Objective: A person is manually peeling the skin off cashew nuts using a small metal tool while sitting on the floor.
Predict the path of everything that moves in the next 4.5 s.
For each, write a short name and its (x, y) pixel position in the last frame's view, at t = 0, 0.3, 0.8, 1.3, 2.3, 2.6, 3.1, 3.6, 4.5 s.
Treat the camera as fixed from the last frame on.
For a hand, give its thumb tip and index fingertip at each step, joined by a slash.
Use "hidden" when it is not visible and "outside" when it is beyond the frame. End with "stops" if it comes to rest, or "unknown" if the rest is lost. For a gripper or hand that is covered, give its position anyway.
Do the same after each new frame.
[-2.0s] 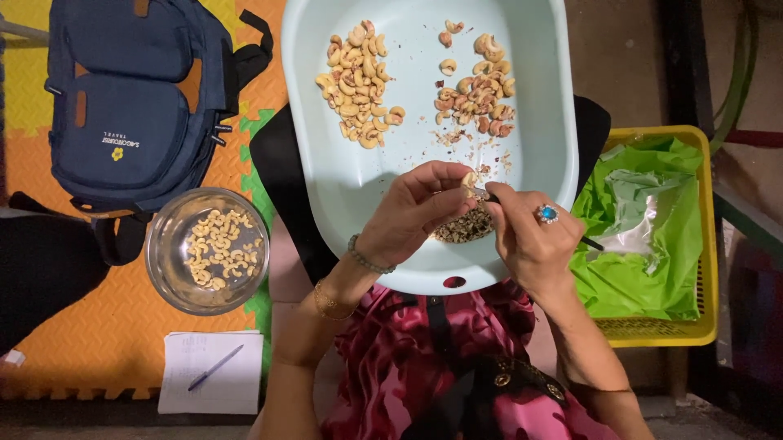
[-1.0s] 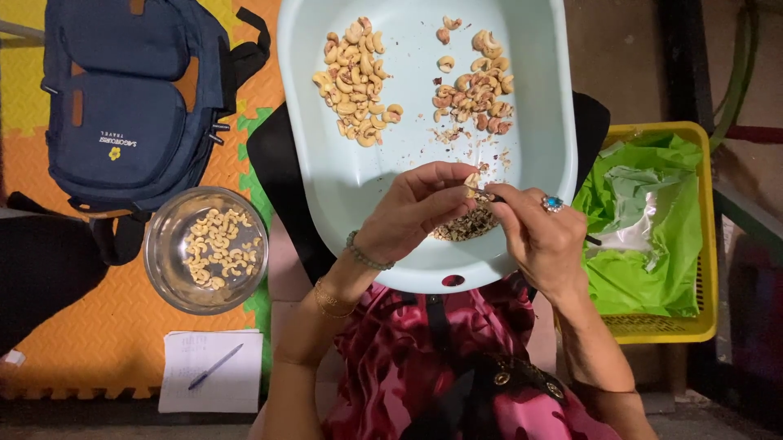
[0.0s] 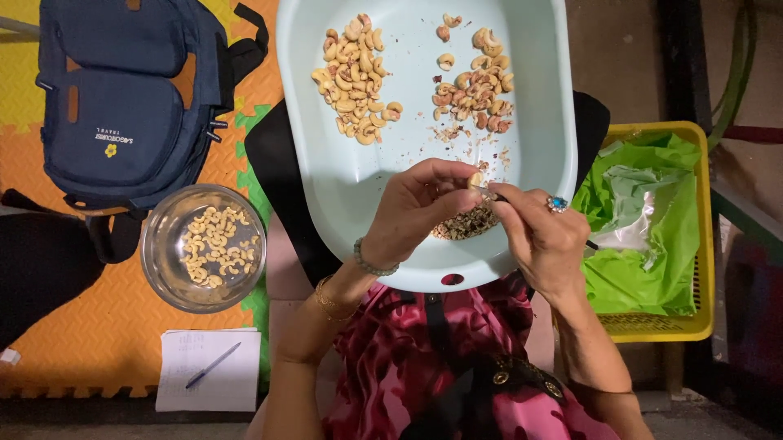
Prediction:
small metal peeling knife: (536, 216) (542, 217) (533, 219) (539, 216) (539, 207) (538, 207) (551, 207) stops
cashew nut: (473, 181) (474, 181) (477, 185) (476, 184) (473, 196) (468, 187) (232, 179) hidden hidden
cashew nut: (445, 60) (445, 60) (445, 60) (445, 60) (445, 60) (445, 60) (445, 60) (445, 60) (487, 112)
left hand: (472, 202)/(475, 174) (474, 204)/(475, 176) (464, 193)/(475, 171) (470, 203)/(477, 175) (466, 214)/(474, 184) (473, 197)/(469, 163) (242, 184)/(228, 178) (228, 172)/(186, 151) (481, 123)/(487, 113)
right hand: (495, 201)/(492, 193) (500, 192)/(501, 178) (501, 206)/(493, 194) (500, 205)/(496, 195) (519, 190)/(510, 177) (519, 192)/(509, 181) (540, 194)/(528, 183) (533, 201)/(526, 184) (527, 189)/(518, 178)

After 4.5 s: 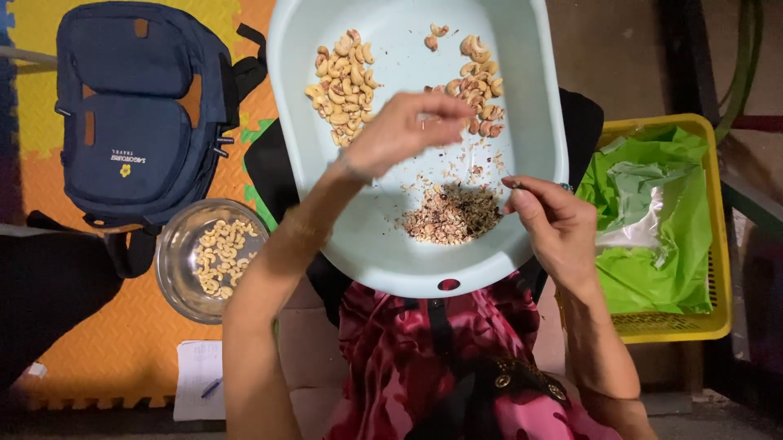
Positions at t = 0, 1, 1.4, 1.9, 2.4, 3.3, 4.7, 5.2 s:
small metal peeling knife: (538, 204) (537, 213) (535, 208) (530, 217) (532, 221) (535, 222) (529, 224) (532, 229)
cashew nut: (466, 116) (473, 196) (477, 197) (463, 188) (460, 191) (451, 192) (473, 211) (472, 206)
left hand: (465, 127)/(472, 116) (470, 207)/(484, 184) (478, 214)/(489, 189) (467, 210)/(472, 183) (464, 211)/(468, 184) (456, 204)/(463, 187) (470, 234)/(473, 207) (467, 227)/(466, 202)
right hand: (516, 191)/(506, 179) (491, 208)/(503, 182) (490, 193)/(495, 189) (500, 202)/(487, 190) (494, 201)/(489, 191) (491, 193)/(486, 185) (485, 216)/(486, 207) (500, 220)/(493, 204)

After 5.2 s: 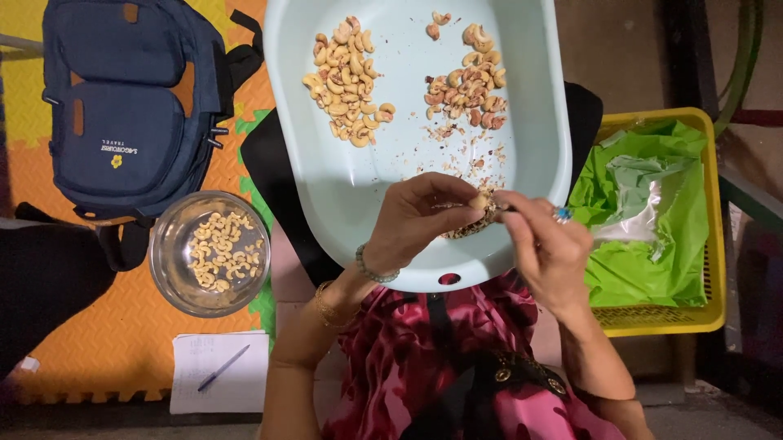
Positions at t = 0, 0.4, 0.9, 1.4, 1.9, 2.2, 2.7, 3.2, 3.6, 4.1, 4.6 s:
small metal peeling knife: (538, 224) (531, 235) (531, 224) (530, 226) (531, 228) (550, 227) (548, 224) (551, 222) (562, 206) (558, 193) (549, 206)
cashew nut: (481, 200) (486, 194) (488, 219) (479, 206) hidden hidden hidden hidden hidden hidden hidden
cashew nut: (473, 34) (473, 34) (473, 34) (473, 34) (473, 34) (473, 34) (473, 34) (482, 25) (504, 62) (518, 165) (504, 172)
left hand: (473, 221)/(472, 196) (477, 216)/(475, 193) (480, 233)/(478, 209) (470, 224)/(474, 194) (448, 219)/(446, 194) (223, 206)/(205, 201) (291, 103)/(284, 75) (480, 36)/(476, 23) (484, 72)/(496, 60) (499, 166)/(511, 149) (481, 172)/(496, 155)
right hand: (506, 214)/(498, 199) (506, 217)/(498, 199) (507, 204)/(497, 192) (510, 214)/(494, 202) (513, 216)/(498, 202) (534, 208)/(516, 198) (528, 209)/(520, 194) (532, 210)/(523, 195) (538, 200)/(535, 178) (520, 179)/(526, 167) (511, 194)/(516, 174)

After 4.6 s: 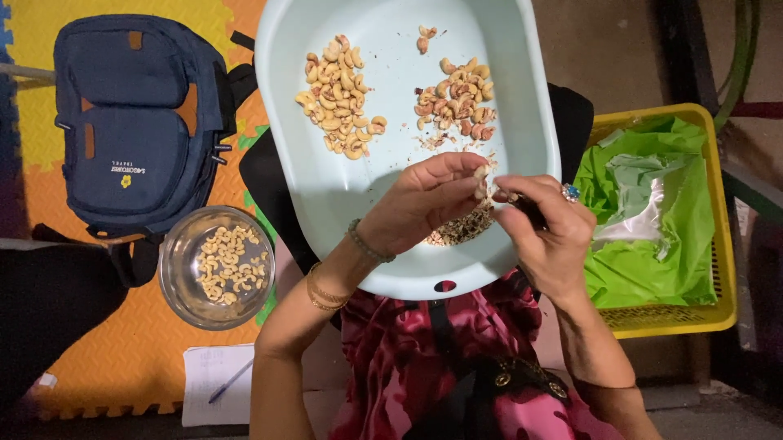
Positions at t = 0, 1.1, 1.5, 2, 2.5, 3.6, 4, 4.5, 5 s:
cashew nut: (483, 182) (488, 185) (484, 185) (488, 198) (480, 184) (475, 180) (473, 178) stops
left hand: (465, 182)/(481, 164) (469, 190)/(487, 171) (465, 194)/(483, 174) (475, 202)/(490, 185) (460, 198)/(477, 175) (461, 195)/(477, 175) (464, 193)/(476, 171) (464, 194)/(473, 174) (459, 199)/(469, 178)
right hand: (494, 202)/(499, 182) (509, 204)/(504, 191) (505, 195)/(501, 180) (489, 201)/(494, 193) (493, 201)/(491, 193) (498, 212)/(489, 198) (497, 208)/(490, 196) (494, 206)/(487, 194) (491, 201)/(485, 191)

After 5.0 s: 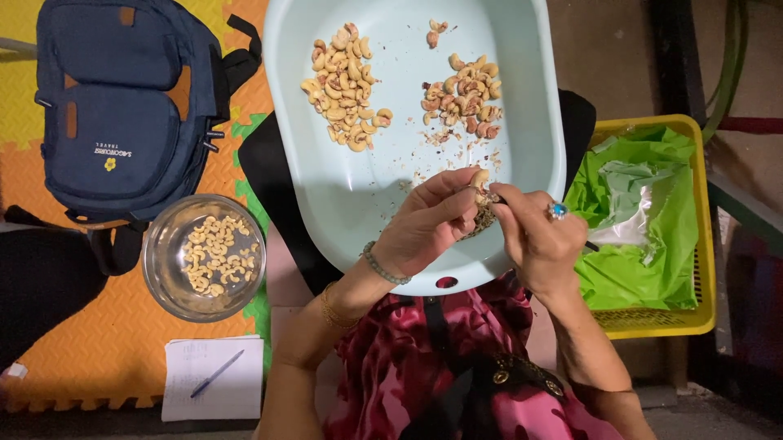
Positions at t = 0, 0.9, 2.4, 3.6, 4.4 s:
small metal peeling knife: (538, 221) (534, 218) (528, 214) (513, 220) (510, 219)
cashew nut: (480, 180) (478, 182) (475, 194) (466, 182) (458, 179)
left hand: (467, 198)/(477, 177) (463, 197)/(471, 179) (463, 193)/(475, 180) (457, 194)/(456, 183) (451, 188)/(449, 178)
right hand: (499, 200)/(493, 190) (497, 204)/(490, 198) (490, 200)/(487, 190) (485, 203)/(475, 184) (480, 199)/(473, 182)

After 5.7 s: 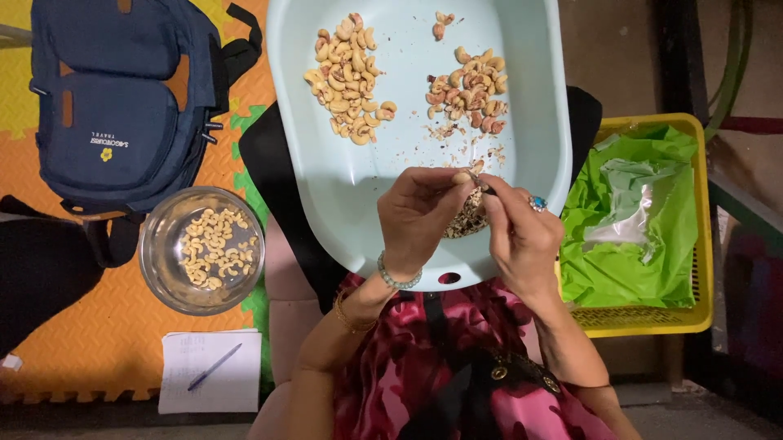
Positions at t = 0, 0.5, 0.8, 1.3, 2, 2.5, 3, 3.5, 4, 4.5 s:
small metal peeling knife: (515, 216) (514, 217) (520, 217) (530, 215) (541, 226) (534, 227) (528, 224) (534, 203) (546, 177) (542, 196)
cashew nut: (464, 177) (464, 179) (467, 178) (469, 180) (255, 185) hidden hidden hidden hidden hidden
cashew nut: (462, 55) (462, 55) (462, 55) (462, 55) (462, 55) (462, 55) (468, 51) (485, 89) hidden hidden
left hand: (469, 191)/(456, 175) (467, 194)/(456, 178) (469, 192)/(457, 178) (472, 194)/(460, 178) (247, 190)/(234, 181) (232, 144)/(207, 121) (470, 64)/(464, 61) (483, 99)/(488, 84) (474, 126)/(486, 114) (484, 58)/(488, 45)
right hand: (488, 194)/(478, 179) (485, 196)/(478, 178) (488, 192)/(485, 173) (494, 185)/(491, 168) (497, 196)/(492, 183) (481, 200)/(479, 190) (479, 201)/(482, 187) (508, 187)/(504, 168) (515, 165)/(523, 145) (506, 180)/(513, 158)

